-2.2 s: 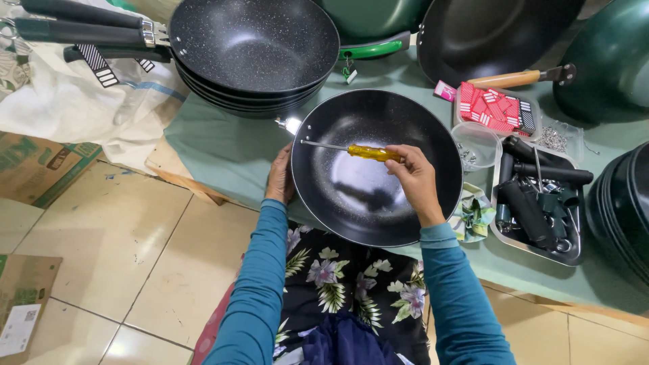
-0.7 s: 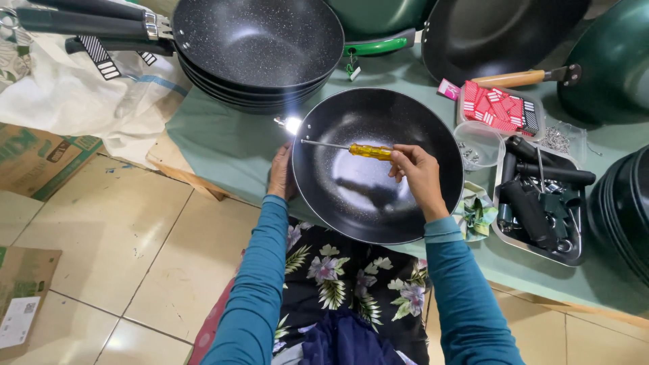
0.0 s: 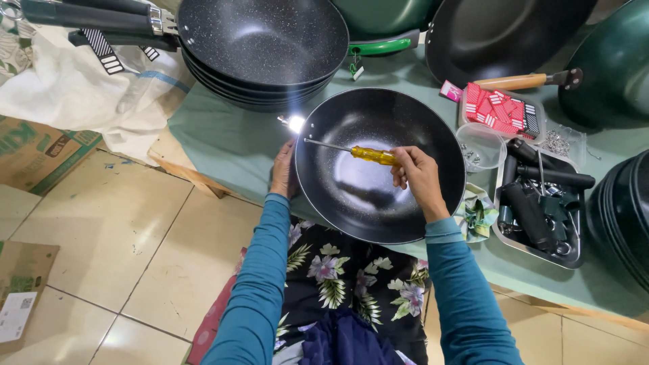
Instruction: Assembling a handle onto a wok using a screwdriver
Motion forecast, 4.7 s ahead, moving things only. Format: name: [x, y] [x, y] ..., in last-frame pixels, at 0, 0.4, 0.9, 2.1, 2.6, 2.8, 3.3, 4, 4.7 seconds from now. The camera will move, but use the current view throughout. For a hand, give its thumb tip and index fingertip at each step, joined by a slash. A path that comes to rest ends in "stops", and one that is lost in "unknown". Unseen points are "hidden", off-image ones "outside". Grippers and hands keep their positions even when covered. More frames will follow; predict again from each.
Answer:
black speckled wok with metal bracket: [380, 166] [381, 165] [382, 164] [389, 171] [389, 171] [389, 171] [389, 184] [387, 189] [381, 183]
yellow-handled screwdriver: [361, 152] [362, 149] [363, 149] [496, 247] [484, 208] stops
left hand: [298, 143]/[298, 140] [298, 143]/[300, 141] [301, 144]/[302, 141] [514, 253]/[504, 237] [483, 247]/[493, 236] [448, 234]/[445, 213] [422, 269]/[425, 259] [309, 186]/[319, 172] [309, 199]/[285, 175]
right hand: [398, 149]/[390, 152] [395, 157]/[395, 142] [395, 153]/[394, 142] [497, 274]/[510, 270] [472, 233]/[479, 222] [472, 228]/[481, 220] [467, 202]/[476, 188] [457, 231]/[477, 217] [468, 204]/[470, 193]

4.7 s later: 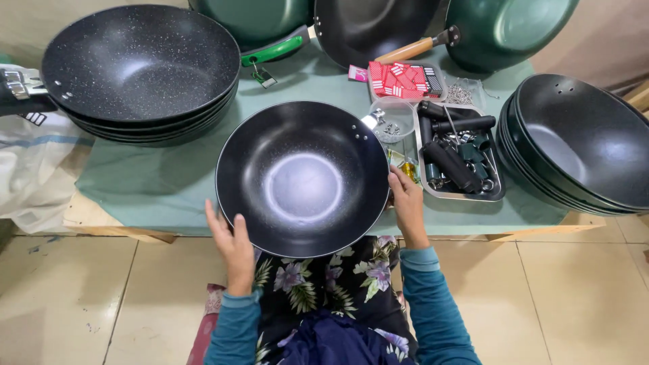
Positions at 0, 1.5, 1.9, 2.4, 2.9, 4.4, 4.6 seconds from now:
black speckled wok with metal bracket: [303, 179] [293, 167] stops
black tubular handle grip: [450, 166] [442, 160] [436, 157] [473, 154] [452, 173] [431, 166] [432, 166]
left hand: [237, 217]/[206, 201] [380, 233]/[382, 220] [402, 182]/[399, 171] [389, 169]/[393, 167] [385, 170]/[398, 172] [391, 166]/[395, 170] [392, 165]/[393, 171]
right hand: [390, 174]/[390, 164] [454, 173]/[458, 156] [438, 164]/[444, 142] [476, 151]/[523, 134] [471, 172]/[469, 169] [453, 164]/[467, 160] [456, 166]/[475, 161]

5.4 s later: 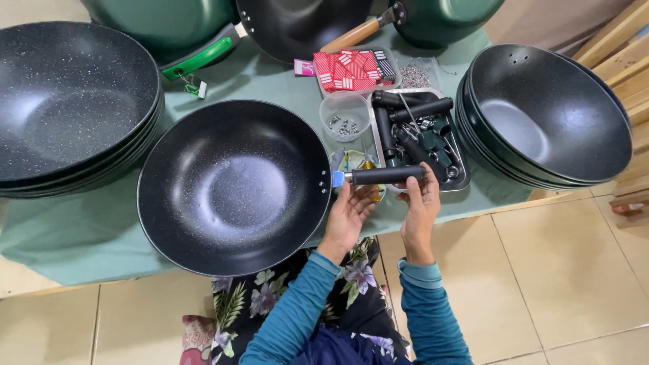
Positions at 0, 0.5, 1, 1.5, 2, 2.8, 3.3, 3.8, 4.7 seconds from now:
dark green end cap with long bolt: [427, 140] [427, 140] [427, 140] [415, 141] [435, 133] [351, 216] [444, 217] [478, 210] [447, 177]
left hand: [342, 184]/[360, 185] [367, 193]/[380, 182] [386, 209]/[392, 196] [370, 198]/[372, 186] [367, 204]/[372, 192] [328, 193]/[333, 180] [380, 208]/[379, 192] [345, 172]/[351, 175] [344, 175]/[353, 178]
right hand: [412, 178]/[424, 164] [444, 171]/[450, 156] [428, 145]/[438, 134] [408, 142]/[424, 138] [436, 138]/[443, 125] [378, 223]/[371, 211] [466, 227]/[462, 226] [504, 220]/[500, 219] [478, 172]/[472, 168]

